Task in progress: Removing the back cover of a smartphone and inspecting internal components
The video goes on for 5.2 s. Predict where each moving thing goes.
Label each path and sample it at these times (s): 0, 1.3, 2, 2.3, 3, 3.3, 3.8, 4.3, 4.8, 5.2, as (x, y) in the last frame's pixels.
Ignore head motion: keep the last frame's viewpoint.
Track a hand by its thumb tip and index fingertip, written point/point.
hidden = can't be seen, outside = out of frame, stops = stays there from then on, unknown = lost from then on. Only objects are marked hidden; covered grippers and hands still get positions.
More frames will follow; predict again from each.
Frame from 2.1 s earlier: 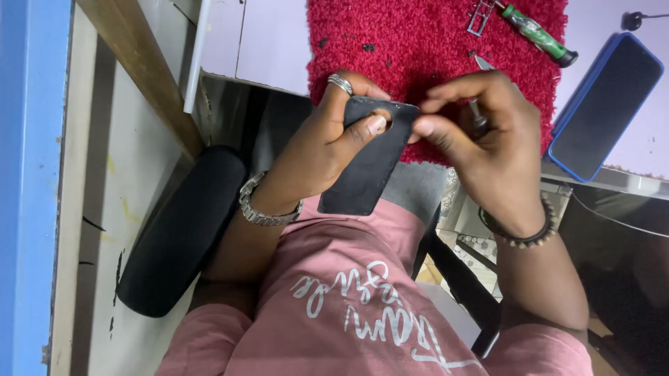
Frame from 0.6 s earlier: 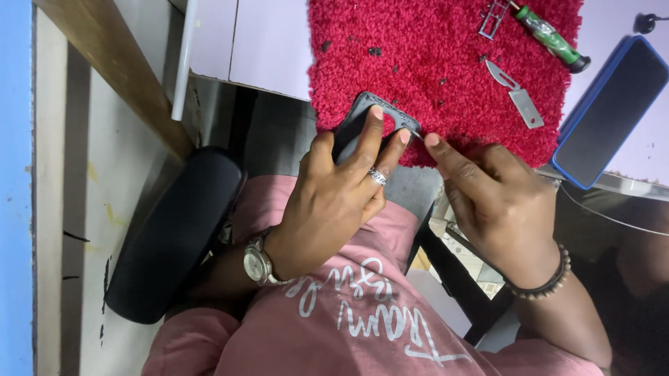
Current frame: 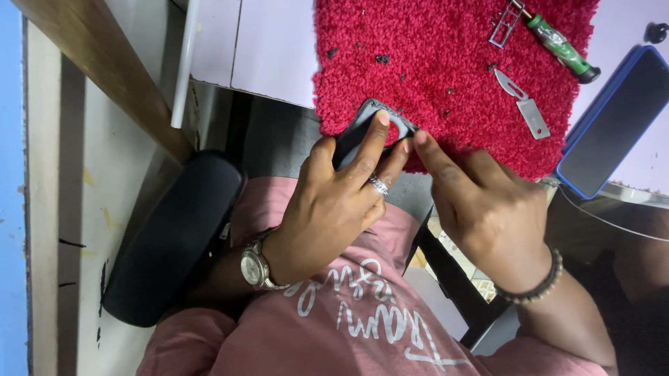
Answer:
black-handled metal scraping tool: (414, 131) (399, 128) (408, 125) (403, 120) (407, 124) (408, 126) (398, 116) (397, 124) (402, 120) (403, 122)
right hand: (440, 164)/(424, 134) (429, 165)/(410, 136) (435, 161)/(418, 132) (432, 159)/(414, 125) (443, 159)/(418, 129) (445, 161)/(417, 132) (432, 153)/(406, 120) (435, 154)/(407, 129) (436, 159)/(415, 131) (437, 160)/(413, 128)

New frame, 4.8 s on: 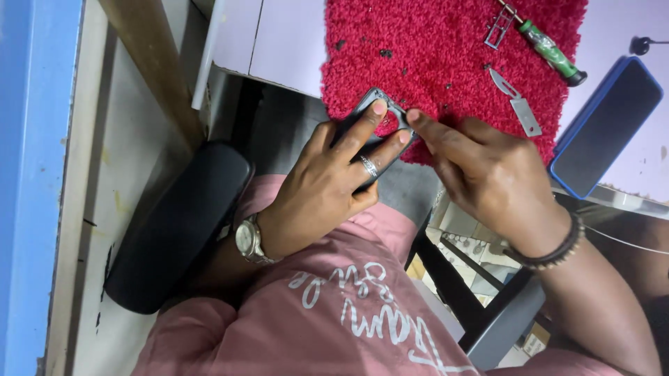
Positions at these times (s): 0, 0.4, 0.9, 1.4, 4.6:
black-handled metal scraping tool: (405, 112) (405, 113) (404, 112) (396, 104) (469, 77)
right hand: (435, 149)/(416, 121) (436, 150)/(414, 118) (439, 147)/(415, 118) (432, 134)/(405, 110) (479, 41)/(532, 13)

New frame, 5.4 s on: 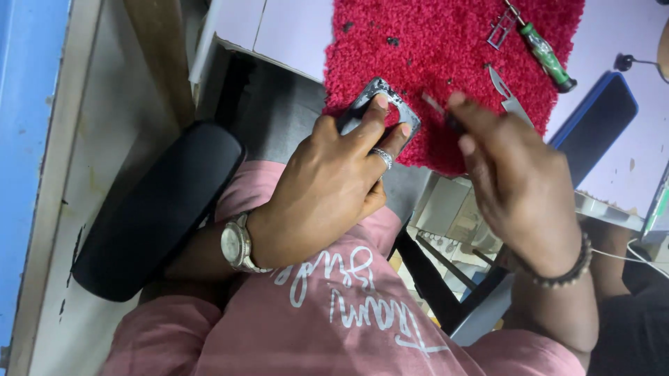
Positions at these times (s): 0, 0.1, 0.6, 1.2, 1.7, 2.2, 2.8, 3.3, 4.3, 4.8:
black-handled metal scraping tool: (452, 119) (422, 123) (411, 118) (396, 101) (392, 92) (436, 129) (401, 104) (397, 95) (397, 97) hidden
right hand: (478, 146)/(459, 103) (457, 161)/(438, 122) (437, 146)/(422, 120) (423, 141)/(411, 105) (417, 132)/(404, 95) (430, 144)/(421, 108) (440, 144)/(412, 106) (440, 133)/(409, 99) (437, 135)/(406, 107) (427, 129)/(396, 94)

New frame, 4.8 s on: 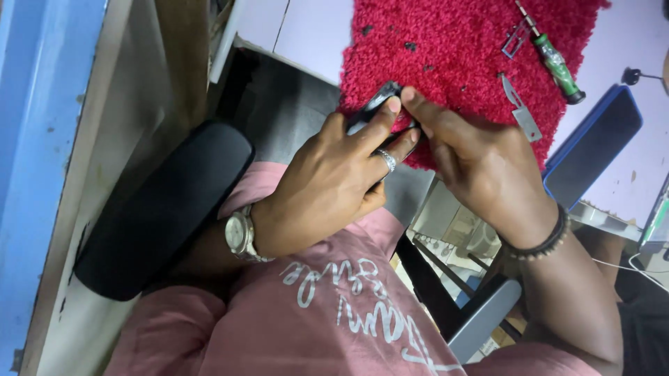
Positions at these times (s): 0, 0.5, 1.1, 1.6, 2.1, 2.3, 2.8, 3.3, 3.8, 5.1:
dark grey phone back cover with round camera hole: (371, 117) (371, 117) (369, 117) (370, 111) (370, 114) (370, 113) (370, 113) (370, 116) (374, 121) (389, 137)
black-handled metal scraping tool: hidden hidden hidden hidden hidden hidden (410, 104) (444, 104) (482, 105) (543, 122)
left hand: (378, 176)/(412, 130) (377, 175)/(411, 130) (378, 175)/(414, 130) (378, 176)/(413, 130) (378, 177)/(412, 129) (376, 177)/(414, 130) (378, 177)/(411, 131) (377, 176)/(413, 131) (375, 178)/(415, 135) (404, 161)/(433, 148)
right hand: (438, 136)/(410, 100) (437, 136)/(410, 100) (436, 138)/(409, 99) (446, 142)/(416, 110) (439, 139)/(413, 105) (433, 136)/(408, 103) (443, 147)/(417, 114) (440, 139)/(411, 100) (486, 157)/(508, 98) (522, 117)/(508, 100)

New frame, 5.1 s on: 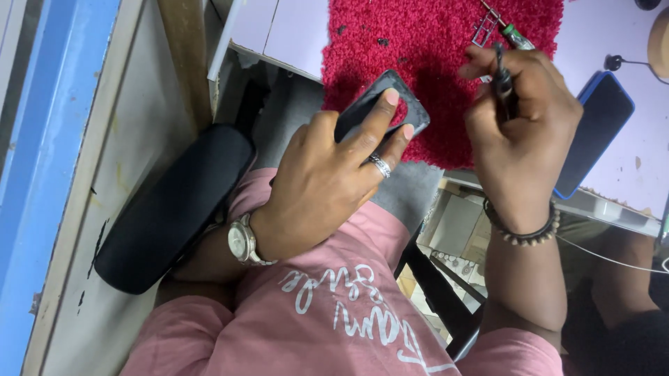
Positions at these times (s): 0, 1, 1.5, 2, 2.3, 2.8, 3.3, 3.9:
dark grey phone back cover with round camera hole: (369, 119) (363, 154) (356, 151) (353, 151) (352, 150) (352, 151) (352, 149) (349, 145)
black-handled metal scraping tool: (505, 88) (480, 94) (413, 106) (390, 102) (380, 95) (387, 100) (366, 85) (383, 86)
left hand: (387, 142)/(409, 124) (355, 137)/(358, 136) (346, 129)/(345, 125) (347, 129)/(345, 133) (345, 130)/(345, 118) (345, 128)/(345, 119) (345, 127)/(343, 131) (341, 124)/(341, 122)
right hand: (486, 87)/(470, 72) (439, 115)/(455, 62) (442, 132)/(423, 106) (423, 129)/(401, 103) (417, 121)/(392, 98) (425, 129)/(395, 99) (408, 115)/(379, 90) (412, 118)/(398, 93)

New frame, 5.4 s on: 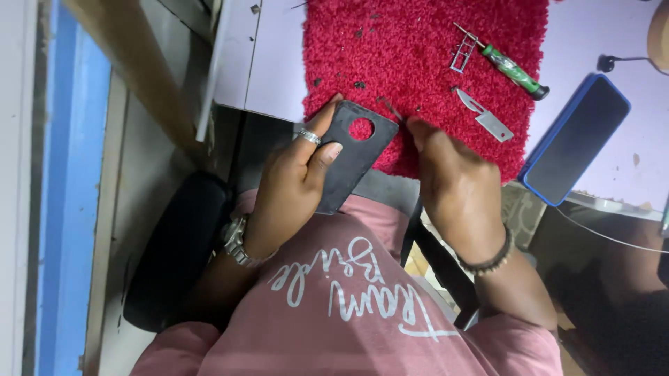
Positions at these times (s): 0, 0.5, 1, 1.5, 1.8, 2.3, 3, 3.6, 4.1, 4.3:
dark grey phone back cover with round camera hole: (349, 157) (352, 154) (353, 178) (347, 173) stops
black-handled metal scraping tool: (402, 120) (442, 139) (414, 160) (376, 127) (376, 123) (373, 124) (360, 116) (360, 115) (356, 114) (363, 124)
left hand: (336, 144)/(339, 101) (333, 139)/(336, 96) (329, 171)/(347, 114) (359, 176)/(353, 126) (357, 178)/(351, 124) (357, 176)/(351, 124) (356, 182)/(347, 128) stops
right hand: (431, 144)/(420, 123) (450, 165)/(439, 143) (422, 174)/(424, 146) (404, 158)/(384, 131) (417, 159)/(386, 125) (410, 156)/(383, 128) (397, 140)/(371, 120) (397, 141)/(372, 121) (394, 139)/(369, 122) (399, 145)/(372, 125)

